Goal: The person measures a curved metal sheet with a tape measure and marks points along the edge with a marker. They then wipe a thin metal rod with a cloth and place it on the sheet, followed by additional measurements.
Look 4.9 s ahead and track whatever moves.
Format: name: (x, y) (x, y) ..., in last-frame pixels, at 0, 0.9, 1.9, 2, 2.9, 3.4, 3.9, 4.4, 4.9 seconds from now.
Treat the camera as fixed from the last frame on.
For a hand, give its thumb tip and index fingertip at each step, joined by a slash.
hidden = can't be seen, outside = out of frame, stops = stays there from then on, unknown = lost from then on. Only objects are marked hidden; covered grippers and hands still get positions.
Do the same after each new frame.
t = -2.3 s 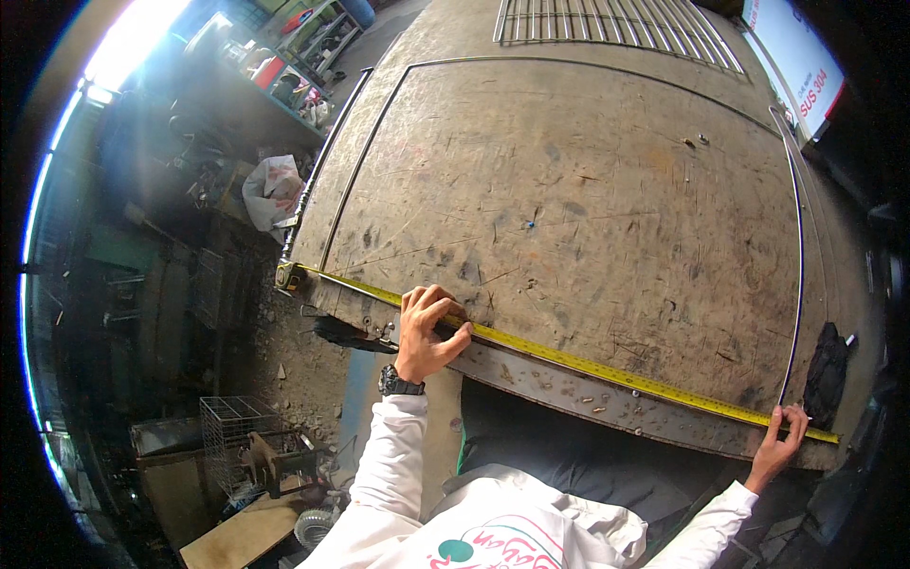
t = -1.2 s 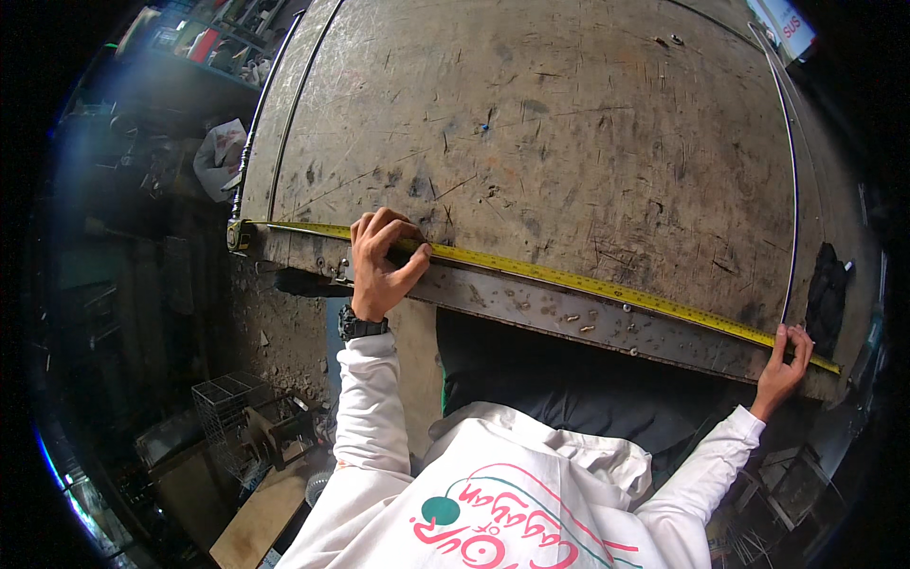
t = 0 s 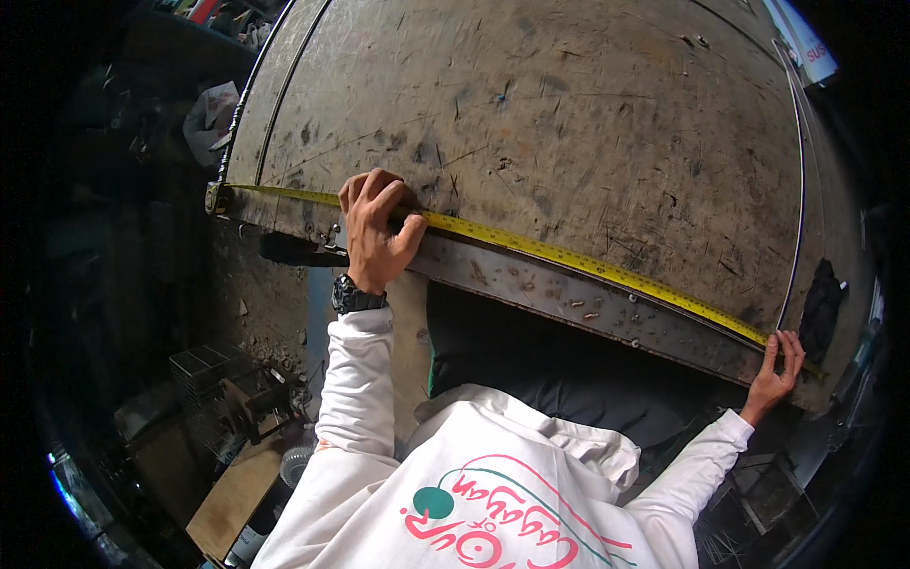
yellow tape measure: (512, 242) (514, 243) (512, 241) (513, 241) (516, 243) (516, 247) (657, 286) (667, 288) (571, 254)
left hand: (428, 216)/(406, 202) (422, 224)/(405, 194) (427, 226)/(416, 207) (427, 225)/(416, 206) (426, 223)/(415, 204) (423, 228)/(413, 209) (411, 219)/(400, 217) (401, 204)/(390, 198) (369, 194)/(362, 161)

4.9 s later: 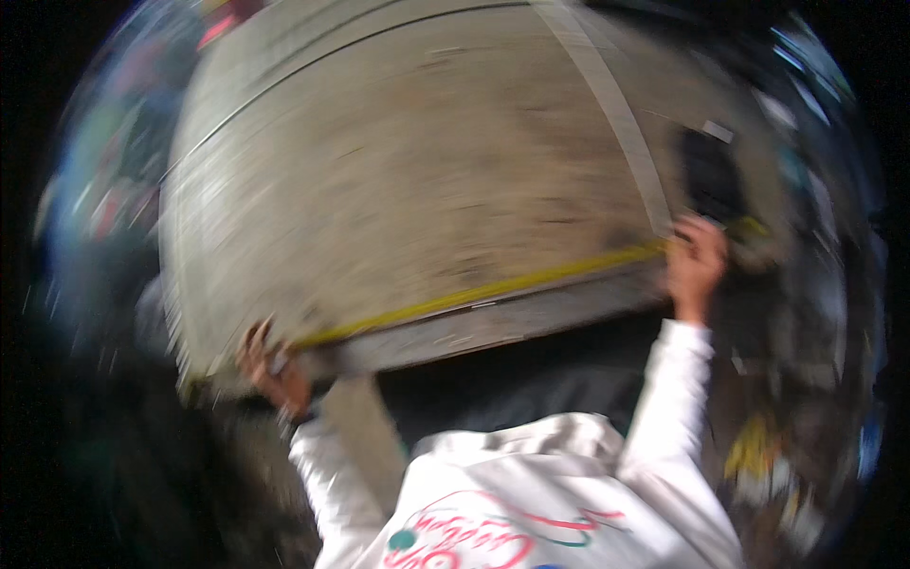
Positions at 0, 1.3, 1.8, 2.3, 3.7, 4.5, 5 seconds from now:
yellow tape measure: (424, 309) (371, 318) (382, 299) (428, 300) (448, 302) stops
left hand: (283, 342)/(266, 322) (206, 389)/(188, 382) (210, 368)/(188, 366) (283, 342)/(278, 338) (268, 346)/(264, 346) stops
right hand: (678, 240)/(679, 229) (680, 226)/(682, 221) (672, 222)/(676, 216) (672, 226)/(677, 226) (676, 243)/(679, 236) (672, 238)/(677, 228) (665, 244)/(673, 230)

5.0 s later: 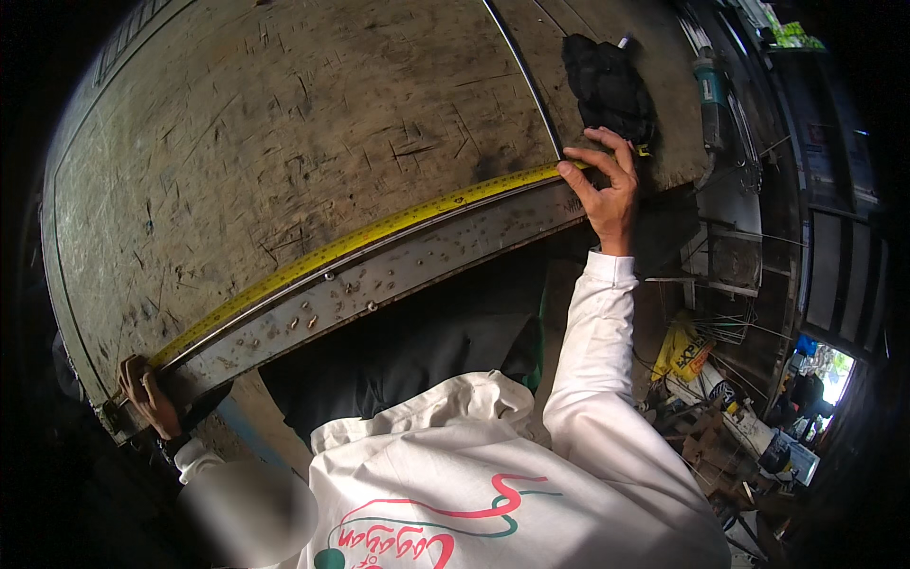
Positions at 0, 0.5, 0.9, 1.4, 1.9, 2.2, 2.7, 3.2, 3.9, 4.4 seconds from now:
yellow tape measure: (299, 267) (299, 267) (301, 266) (301, 267) (303, 266) (306, 261) (313, 255) (310, 256) (297, 279) (269, 282)
left hand: (147, 369)/(142, 359) (149, 370)/(144, 361) (149, 370)/(143, 360) (150, 371)/(144, 360) (148, 369)/(144, 360) (143, 370)/(141, 363) (144, 376)/(138, 367) (140, 374)/(134, 366) (167, 364)/(157, 360) (171, 349)/(163, 346)
right hand: (559, 168)/(569, 152) (566, 165)/(571, 150) (572, 161)/(573, 149) (576, 158)/(575, 148) (576, 157)/(577, 147) (573, 159)/(574, 148) (569, 159)/(571, 151) (567, 160)/(571, 152) (594, 158)/(591, 147) (615, 150)/(614, 139)

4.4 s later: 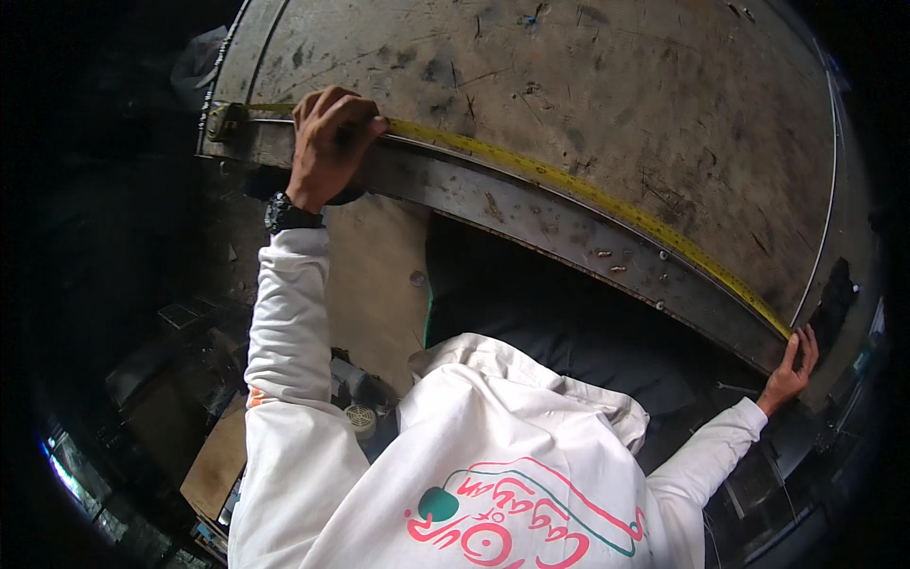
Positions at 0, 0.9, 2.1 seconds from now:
yellow tape measure: (547, 174) (554, 182) (560, 193)
left hand: (380, 123)/(373, 112) (384, 125)/(371, 113) (438, 145)/(428, 131)

